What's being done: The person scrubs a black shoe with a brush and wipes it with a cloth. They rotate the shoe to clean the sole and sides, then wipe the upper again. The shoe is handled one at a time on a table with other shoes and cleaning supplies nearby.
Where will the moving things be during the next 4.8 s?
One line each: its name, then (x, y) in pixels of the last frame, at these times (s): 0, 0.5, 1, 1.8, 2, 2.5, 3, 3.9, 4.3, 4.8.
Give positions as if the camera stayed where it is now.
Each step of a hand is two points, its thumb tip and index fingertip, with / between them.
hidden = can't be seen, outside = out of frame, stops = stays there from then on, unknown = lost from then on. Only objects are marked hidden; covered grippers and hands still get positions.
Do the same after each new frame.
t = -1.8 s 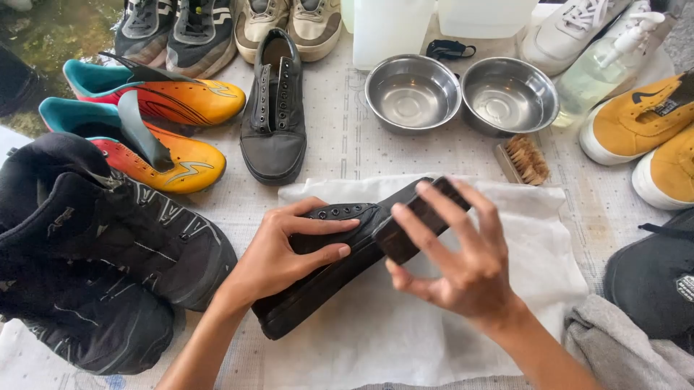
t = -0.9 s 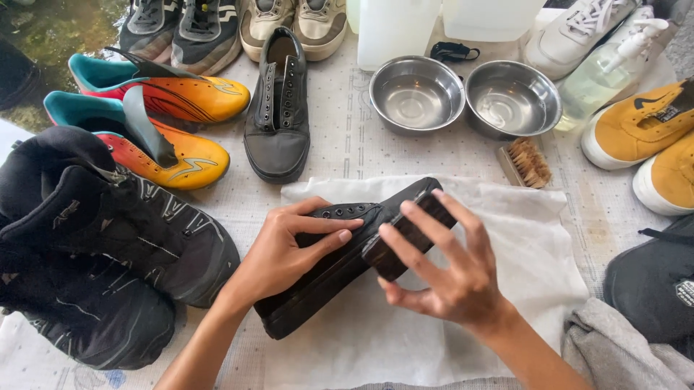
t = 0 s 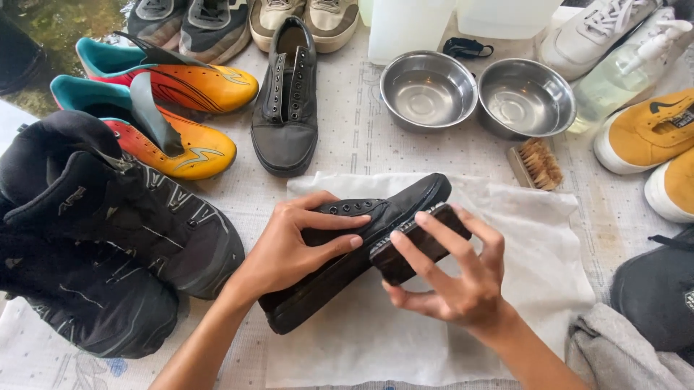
black laceless sneaker: (349, 251) (349, 252) (347, 249) (351, 253) (352, 254) (363, 263) (368, 264) (373, 267) (370, 265) (359, 255)
black scrub brush with white bristles: (421, 243) (452, 204) (433, 223) (474, 191) (463, 196) (472, 183) (469, 180) (478, 189) (476, 190) (470, 188)
left hand: (359, 240)/(369, 214) (360, 238)/(369, 213) (359, 237)/(367, 211) (366, 247)/(370, 220) (365, 248)/(369, 220) (378, 261)/(383, 234) (378, 260)/(388, 236) (382, 269)/(394, 246) (382, 266)/(393, 244) (365, 246)/(371, 221)
right hand: (383, 280)/(397, 240) (414, 239)/(442, 192) (401, 266)/(420, 224) (447, 223)/(457, 175) (441, 239)/(445, 184) (484, 201)/(445, 167) (487, 190)/(447, 174) (497, 195)/(456, 182) (506, 197)/(460, 181) (471, 222)/(465, 168)

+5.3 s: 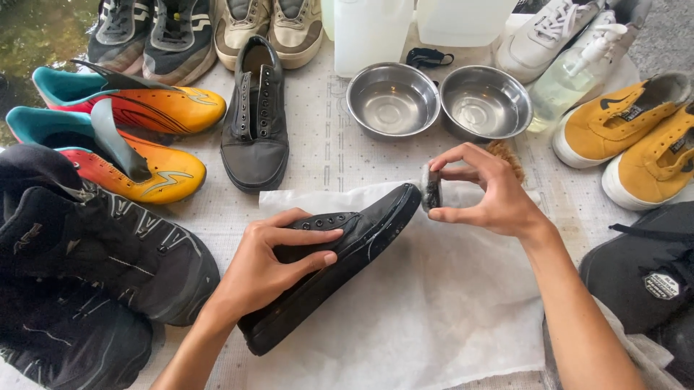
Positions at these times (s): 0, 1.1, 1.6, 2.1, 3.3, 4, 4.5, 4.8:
black scrub brush with white bristles: (430, 188) (430, 184) (432, 186) (418, 223) (422, 230) (409, 251) (435, 218) (429, 220)
left hand: (332, 257)/(336, 231) (337, 261)/(340, 233) (343, 261)/(349, 235) stops
right hand: (429, 218)/(431, 169) (430, 196)/(421, 166) (437, 200)/(423, 170) (400, 268)/(403, 212) (383, 264)/(406, 220) (378, 287)/(393, 250) (400, 250)/(422, 201) (393, 259)/(417, 202)

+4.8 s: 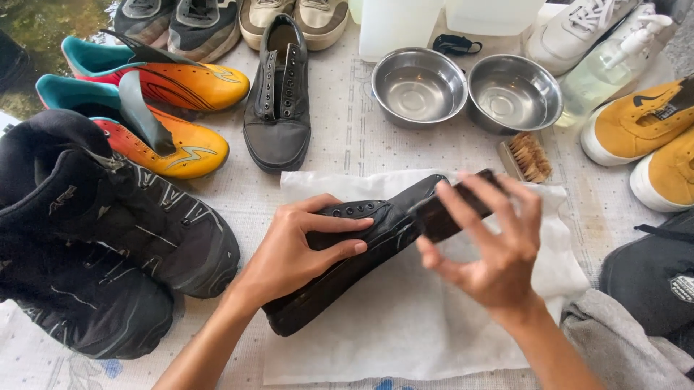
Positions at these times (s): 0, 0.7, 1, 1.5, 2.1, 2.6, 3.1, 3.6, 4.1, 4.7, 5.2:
black scrub brush with white bristles: (457, 206) (452, 206) (441, 225) (463, 179) (464, 173) (458, 170) (461, 177) (466, 178) (487, 178) (540, 190) (488, 160)
right hand: (417, 244)/(446, 187) (422, 249)/(438, 190) (414, 275)/(420, 217) (483, 189)/(447, 164) (475, 177)/(434, 169) (467, 168)/(433, 167) (466, 197)/(454, 160) (461, 198)/(456, 163) (501, 202)/(481, 159) (566, 203)/(566, 191) (490, 175)/(514, 164)

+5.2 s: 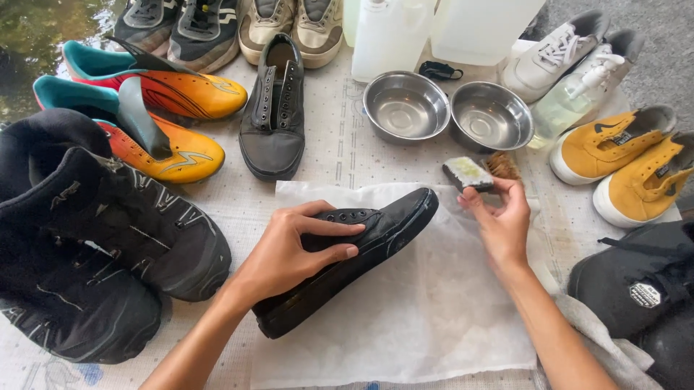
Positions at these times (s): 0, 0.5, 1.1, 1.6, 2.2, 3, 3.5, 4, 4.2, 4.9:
black scrub brush with white bristles: (467, 174) (463, 191) stops
grey cloth: (602, 349) (602, 349) (653, 358) (513, 302) (505, 248) (472, 250) (474, 245) (465, 241) (458, 243) (457, 240)
right hand: (469, 188)/(490, 180) (528, 298)/(553, 274) (646, 347)/(637, 317) (497, 314)/(488, 267) (516, 203)/(517, 168) (455, 207)/(439, 189) (438, 223)/(430, 190) (414, 249)/(413, 211) (403, 256)/(401, 217) (386, 266)/(380, 245)

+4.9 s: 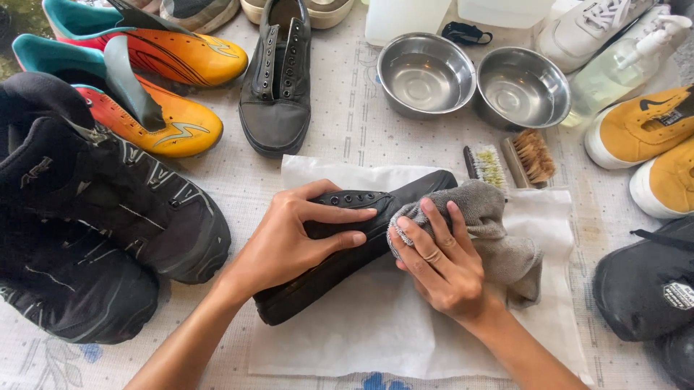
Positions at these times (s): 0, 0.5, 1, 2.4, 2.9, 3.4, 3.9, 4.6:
grey cloth: (483, 238) (469, 234) (484, 236) (475, 238) (479, 257) (447, 250) (464, 259) (465, 269)
left hand: (366, 239)/(375, 209) (361, 232)/(370, 201) (362, 231)/(373, 204) (359, 225)/(372, 203) stops
right hand: (397, 257)/(390, 233) (474, 270)/(464, 231) (429, 222)/(420, 190) (399, 233)/(406, 217) (391, 255)/(391, 245) (422, 237)/(411, 230) (394, 265)/(388, 252) (389, 259)/(389, 257)

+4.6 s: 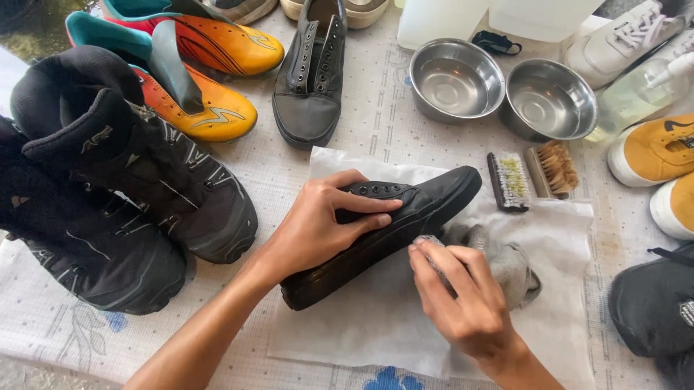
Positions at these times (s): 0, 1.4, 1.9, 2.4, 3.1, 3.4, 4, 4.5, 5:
black laceless sneaker: (377, 233) (379, 234) (379, 234) (377, 232) (374, 232) (375, 234) (449, 250) (552, 356) (428, 280)
grey cloth: (493, 265) (492, 256) (478, 256) (475, 244) (443, 250) (426, 286) (646, 283) (543, 176) outside
left hand: (388, 218)/(400, 199) (392, 221)/(403, 202) (392, 222)/(402, 199) (387, 214)/(400, 195) (385, 211)/(396, 193) (388, 215)/(399, 198) (411, 278)/(425, 242) (471, 388)/outside (413, 337)/(458, 361)
right hand: (417, 251)/(417, 249) (424, 233)/(448, 241) (454, 244)/(501, 249) (431, 243)/(429, 206) (422, 249)/(438, 216) (348, 324)/(334, 298) outside (589, 191)/(579, 163) outside

